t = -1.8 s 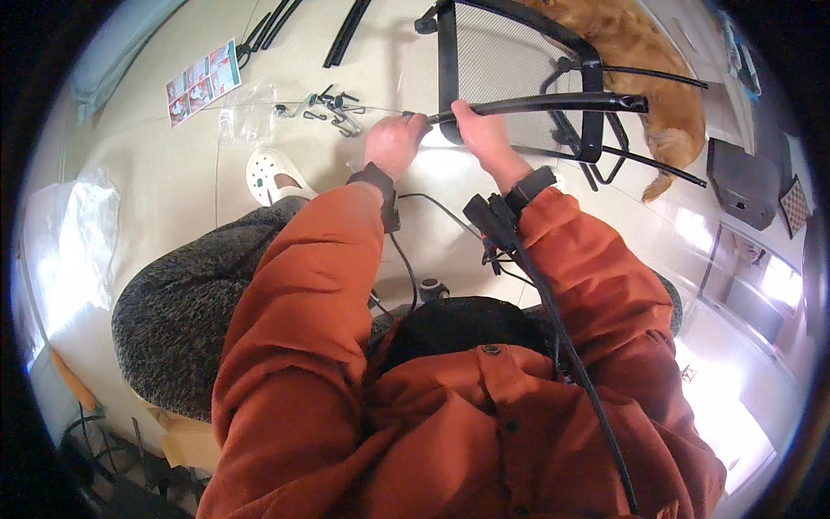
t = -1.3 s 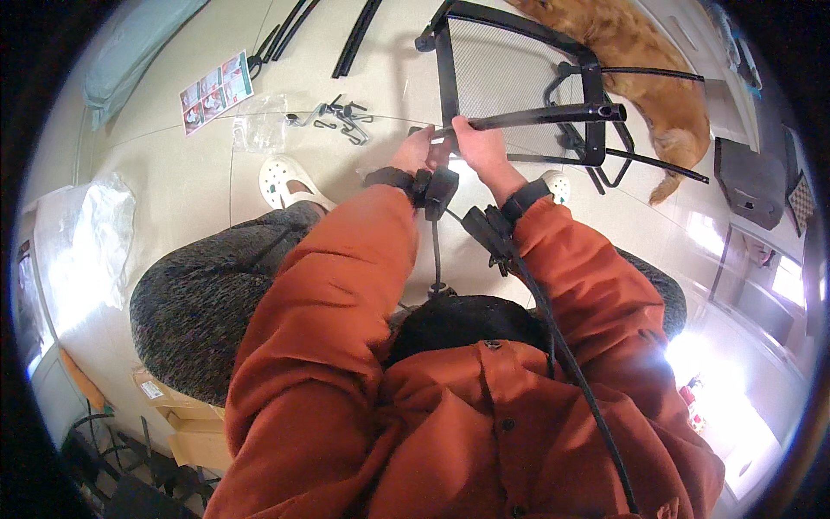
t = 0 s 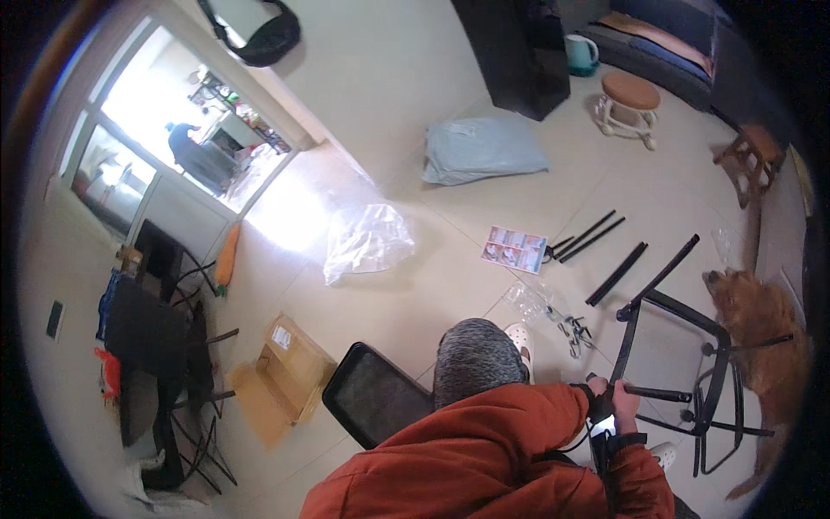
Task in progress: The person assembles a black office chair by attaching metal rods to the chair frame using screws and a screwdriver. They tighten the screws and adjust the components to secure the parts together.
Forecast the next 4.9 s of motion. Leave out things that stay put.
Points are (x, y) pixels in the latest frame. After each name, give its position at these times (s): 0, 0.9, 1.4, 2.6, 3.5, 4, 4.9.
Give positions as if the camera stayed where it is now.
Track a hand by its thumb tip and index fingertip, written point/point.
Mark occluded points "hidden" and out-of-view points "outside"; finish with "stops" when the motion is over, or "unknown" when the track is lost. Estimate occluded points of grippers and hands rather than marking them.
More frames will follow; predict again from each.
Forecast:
black mesh chair backrest frame: (669, 363) (671, 352) (668, 353) (697, 355) (696, 366) (699, 368) (713, 377)
curved black metal rod: (645, 392) (665, 378) (668, 386) (733, 377) (713, 387) (713, 387) (728, 342)
small silver hex key: hidden hidden hidden (642, 372) (643, 385) (643, 382) (659, 352)
left hand: (604, 394)/(601, 390) (609, 370)/(607, 379) (608, 390)/(604, 388) (636, 383)/(646, 364) (639, 398)/(642, 382) (638, 394)/(641, 381) (656, 362)/(668, 344)
right hand: (619, 380)/(617, 387) (634, 371)/(629, 380) (633, 379)/(628, 388) (684, 364)/(675, 380) (684, 377)/(671, 383) (684, 376)/(670, 388) (691, 362)/(679, 370)

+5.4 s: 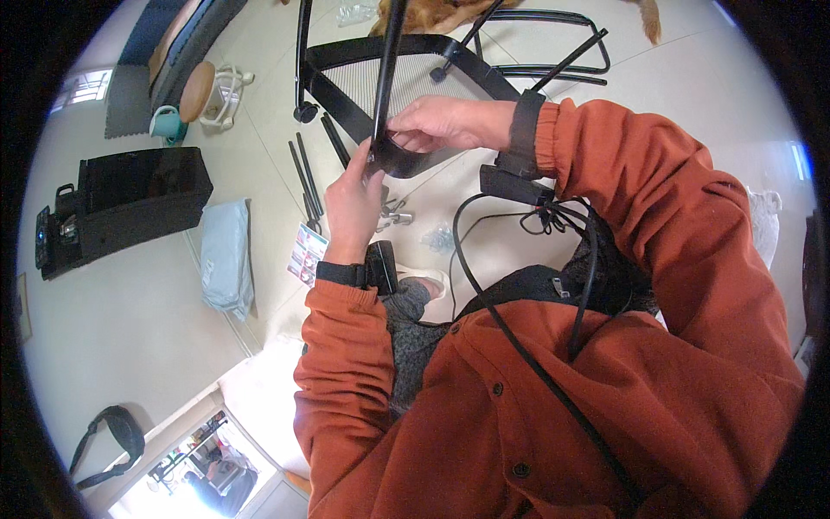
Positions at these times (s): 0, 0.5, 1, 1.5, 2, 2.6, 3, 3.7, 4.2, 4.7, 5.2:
black mesh chair backrest frame: (412, 86) (405, 91) (402, 91) (406, 93) (405, 93) (398, 93) stops
curved black metal rod: (388, 65) (434, 64) (443, 67) (446, 70) (445, 70) (432, 70) (435, 66) (437, 58) stops
small silver hex key: (368, 161) (370, 166) (371, 172) (376, 170) (363, 170) (353, 155) (389, 143) (382, 164) (369, 164) (368, 167) hidden
left hand: (379, 174)/(368, 143) (374, 172)/(372, 141) (378, 188)/(369, 156) (372, 175)/(372, 166) (362, 175)/(364, 183) (352, 149)/(361, 152) (402, 169)/(398, 151) (390, 170)/(375, 152) (361, 168)/(360, 154) (354, 157)/(364, 176) (389, 162)/(390, 153)
right hand: (385, 130)/(403, 136) (386, 150)/(387, 155) (386, 122)/(397, 138) (392, 122)/(409, 138) (391, 125)/(409, 140) (382, 130)/(397, 144) (385, 116)/(398, 134) stops

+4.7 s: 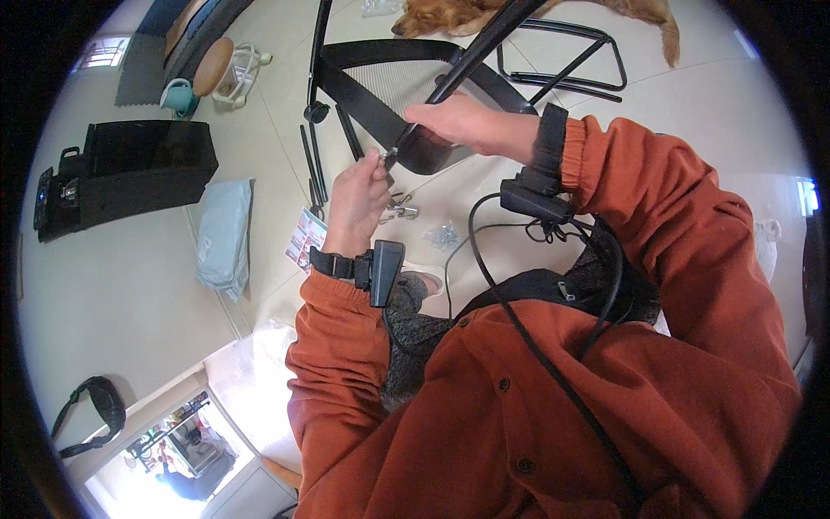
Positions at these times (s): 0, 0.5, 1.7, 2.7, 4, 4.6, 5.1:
black mesh chair backrest frame: (418, 88) (418, 88) (416, 84) (413, 99) (417, 86) (420, 90) (438, 94)
curved black metal rod: (469, 60) (467, 60) (473, 58) (460, 66) (476, 54) (468, 52) (423, 72)
left hand: (371, 147)/(379, 167) (407, 156)/(409, 147) (377, 161)/(370, 154) (388, 149)/(387, 146) (377, 163)/(367, 156) (366, 166)/(375, 182) (368, 148)/(369, 167)
right hand: (405, 115)/(418, 131) (407, 111)/(421, 129) (411, 102)/(424, 121) (402, 124)/(417, 141) (410, 108)/(424, 126) (401, 119)/(417, 135) (391, 126)/(403, 139)

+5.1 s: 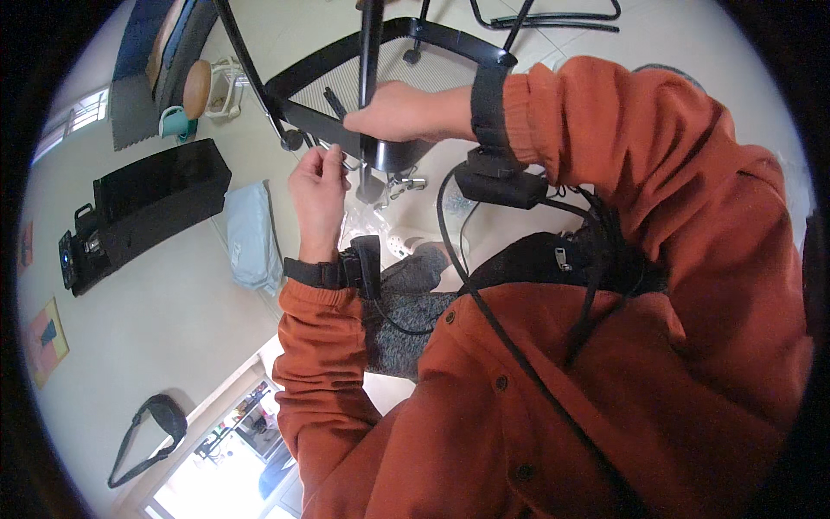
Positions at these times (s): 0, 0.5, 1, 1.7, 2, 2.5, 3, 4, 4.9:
black mesh chair backrest frame: (392, 75) (391, 66) (403, 64) (407, 68) (420, 58) (398, 76) (398, 80) (401, 76) (404, 52)
curved black metal rod: (370, 58) (329, 46) (339, 38) (306, 22) (318, 12) (248, 51) (225, 78) (216, 79) (377, 15)
small silver hex key: (346, 166) (346, 167) (338, 161) (325, 153) (333, 145) (312, 170) (306, 177) (298, 182) (330, 123)
left hand: (338, 149)/(343, 166) (333, 180)/(334, 161) (327, 153)/(320, 132) (327, 126)/(311, 116) (335, 116)/(321, 103) (310, 140)/(306, 120) (295, 149)/(310, 133) (285, 156)/(300, 144) (324, 118)/(319, 99)
right hand: (349, 124)/(372, 130) (328, 120)/(351, 125) (318, 108)/(339, 124) (352, 105)/(341, 117) (367, 81)/(355, 101) (342, 107)/(344, 129) (354, 115)/(352, 125) (343, 107)/(348, 116) (366, 80)/(364, 94)

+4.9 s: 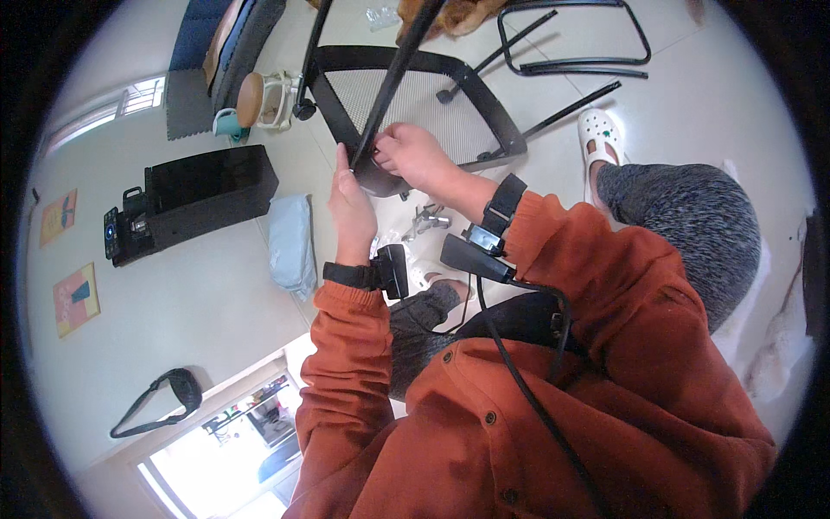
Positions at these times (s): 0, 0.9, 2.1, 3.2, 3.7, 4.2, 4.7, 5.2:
black mesh chair backrest frame: (418, 110) (401, 90) (401, 95) (392, 96) stops
curved black metal rod: (394, 71) (452, 36) (411, 42) (410, 46) (413, 46) (418, 49) (462, 56) (464, 60)
small silver hex key: (350, 174) hidden (373, 153) (368, 151) (368, 146) (367, 147) (361, 143) (354, 146)
left hand: (343, 171)/(343, 149) (368, 148)/(356, 127) (383, 163)/(364, 137) (374, 163)/(369, 138) (370, 164)/(369, 138) (364, 163)/(368, 138) (360, 155)/(364, 136) (343, 157)/(342, 148)
right hand: (379, 139)/(379, 150) (384, 115)/(397, 122) (402, 103)/(398, 123) (409, 130)/(395, 124) (400, 113)/(394, 127) (398, 110)/(395, 127) (392, 100)/(397, 125) (394, 103)/(404, 130)

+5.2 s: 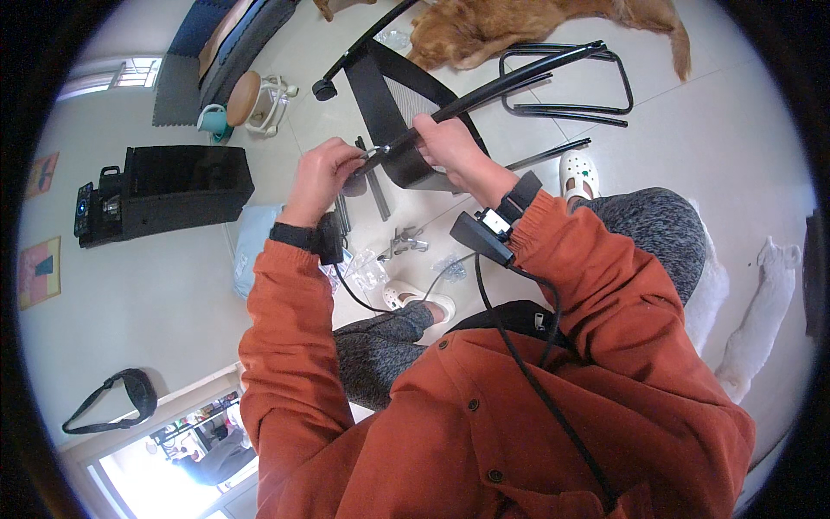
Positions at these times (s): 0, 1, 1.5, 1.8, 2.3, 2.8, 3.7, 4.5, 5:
black mesh chair backrest frame: (410, 110) (412, 111) (405, 111) (403, 110) (396, 110) (394, 114) (399, 111) stops
curved black metal rod: (482, 93) (482, 92) (484, 91) (486, 83) (478, 86) (474, 87) (474, 81) stops
left hand: (357, 161)/(358, 152) (368, 155)/(373, 136) (361, 139)/(345, 137) (373, 134)/(361, 155) (375, 136)/(379, 154) (373, 134)/(375, 150) (375, 130)/(372, 144) (376, 151)/(372, 140) (386, 155)/(376, 145)
right hand: (414, 120)/(416, 147) (410, 117)/(410, 144) (412, 113)/(409, 132) (411, 108)/(411, 123) (408, 115)/(413, 121) (402, 119)/(411, 123) (402, 110)/(412, 119) (401, 115)/(413, 126) (399, 118)/(410, 131)

